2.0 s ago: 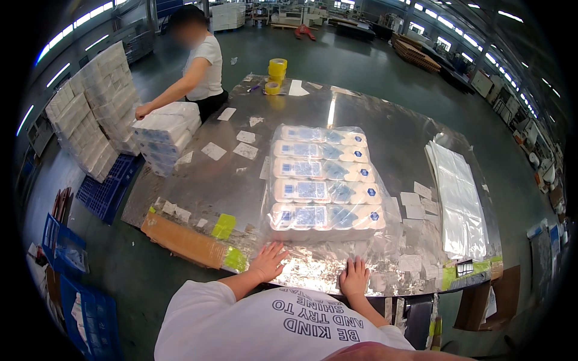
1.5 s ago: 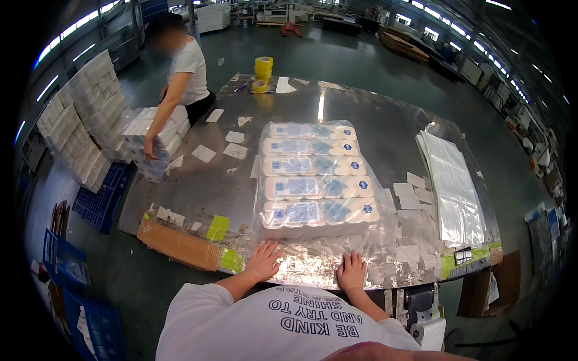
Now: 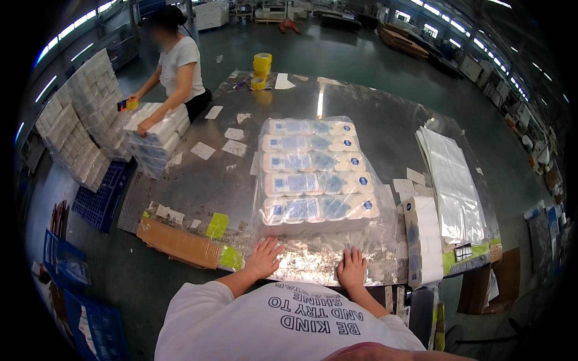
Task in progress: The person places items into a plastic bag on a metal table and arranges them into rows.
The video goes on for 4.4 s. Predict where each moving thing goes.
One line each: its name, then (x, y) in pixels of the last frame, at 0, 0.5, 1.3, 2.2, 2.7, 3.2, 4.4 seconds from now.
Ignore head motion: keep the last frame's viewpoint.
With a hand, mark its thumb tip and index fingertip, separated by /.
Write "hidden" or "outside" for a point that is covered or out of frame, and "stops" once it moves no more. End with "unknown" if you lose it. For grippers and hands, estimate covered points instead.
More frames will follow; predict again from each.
large clear plastic bag: (321, 193) (321, 193) (321, 193) (321, 186) (318, 179) (318, 174) (313, 170)
white and blue toilet roll pack: (424, 241) (423, 236) (395, 267) (332, 279) (337, 172) (308, 124) (313, 117)
left hand: (278, 260)/(282, 245) (274, 261)/(278, 246) (272, 260)/(277, 245) (295, 194)/(297, 199) (307, 223)/(302, 198) (329, 250)/(331, 254) (298, 220)/(294, 220)
right hand: (342, 263)/(346, 251) (423, 263)/(425, 261) (377, 291)/(379, 290) (375, 282)/(359, 278) (341, 195)/(330, 190) (294, 160)/(290, 146) (349, 204)/(358, 189)

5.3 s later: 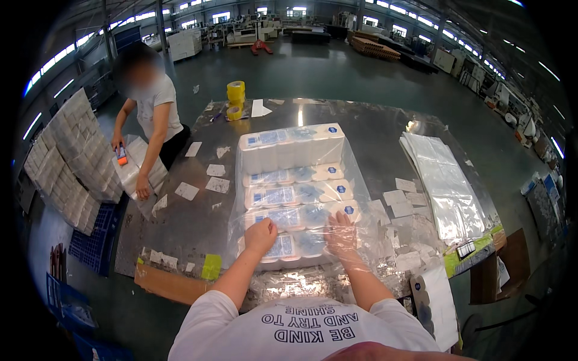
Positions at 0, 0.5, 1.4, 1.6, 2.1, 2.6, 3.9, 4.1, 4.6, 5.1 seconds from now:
white and blue toilet roll pack: (435, 307) (435, 307) (403, 254) (394, 267) (376, 285) (367, 288) (298, 153) stops
left hand: (274, 226)/(270, 229) (273, 226)/(269, 227) (269, 222)/(265, 223) (270, 221)/(266, 223) (280, 232)/(275, 225) (285, 216)/(284, 217) (302, 271)/(300, 271) (298, 270)/(294, 269) (288, 246)/(280, 248) (276, 230)/(269, 232)
right hand: (326, 231)/(331, 217) (327, 248)/(328, 237) (394, 272)/(397, 269) (382, 292)/(384, 285) (382, 301)/(379, 291) (378, 297)/(363, 292) (298, 201)/(296, 186) (342, 215)/(345, 201) (358, 225)/(365, 218) (349, 238)/(358, 226)

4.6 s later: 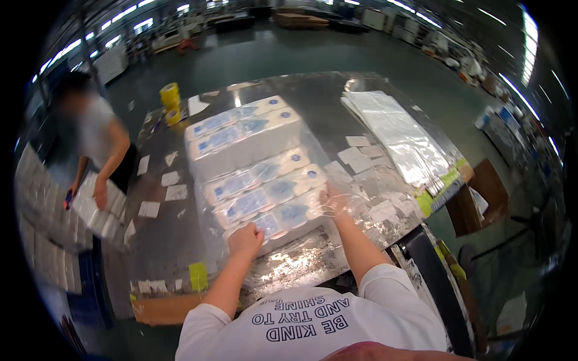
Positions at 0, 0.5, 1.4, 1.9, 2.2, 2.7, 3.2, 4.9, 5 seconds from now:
left hand: (261, 231)/(254, 234) (244, 218)/(238, 223) (242, 219)/(236, 223) (241, 219)/(235, 223) (240, 219)/(235, 223) (244, 217)/(240, 222) stops
right hand: (321, 191)/(326, 182) (317, 205)/(322, 191) (328, 260)/(327, 245) (328, 260)/(326, 246) (328, 260)/(326, 245) (331, 258)/(329, 244) stops

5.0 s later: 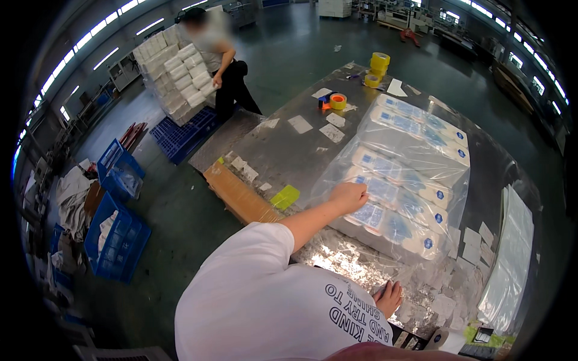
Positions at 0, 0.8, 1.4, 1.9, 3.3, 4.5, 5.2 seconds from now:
large clear plastic bag: (400, 180) (401, 181) (402, 180) (402, 187) (402, 187) (412, 184) (408, 184)
white and blue toilet roll pack: (446, 341) (446, 341) (446, 341) (446, 341) (427, 313) (419, 160) (419, 160)
left hand: (366, 195)/(360, 195) (366, 195)/(360, 195) (368, 196)/(363, 196) (358, 192)/(351, 192) (377, 204)/(376, 205) (374, 255)/(378, 258) (374, 196)/(369, 197)
right hand: (379, 294)/(391, 283) (379, 294)/(391, 283) (380, 295)/(392, 284) (415, 299)/(415, 294) (425, 330)/(422, 312) (385, 204)/(392, 187) (430, 223)/(441, 216)

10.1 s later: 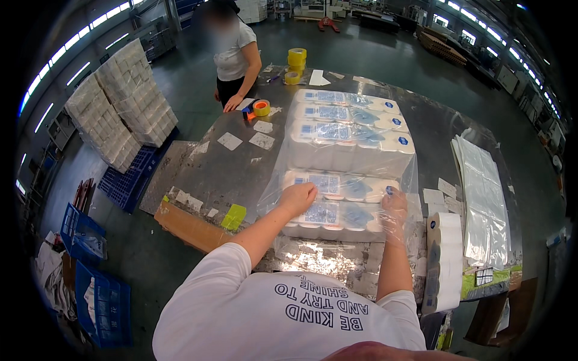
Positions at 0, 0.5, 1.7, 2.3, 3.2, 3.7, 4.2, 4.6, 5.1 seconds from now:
large clear plastic bag: (347, 168) (348, 169) (346, 174) (345, 174) (362, 174) (354, 174) (352, 170) (348, 169) (345, 170)
white and blue toilet roll pack: (443, 262) (443, 262) (397, 273) (418, 262) (370, 206) (358, 170) (357, 170) (347, 166) (347, 166)
left hand: (315, 190)/(310, 194) (316, 190)/(313, 193) (311, 189)/(308, 190) (314, 189)/(310, 190) (333, 225)/(341, 222) (329, 255)/(333, 254) (318, 217)/(315, 217) (316, 196)/(313, 196) (315, 196)/(313, 196)
right hand: (388, 197)/(391, 189) (374, 207)/(378, 196) (382, 305)/(387, 295) (419, 307)/(411, 289) (352, 249)/(341, 244) (346, 196)/(349, 188) (394, 197)/(417, 186) (374, 216)/(379, 207) (354, 247)/(361, 231)

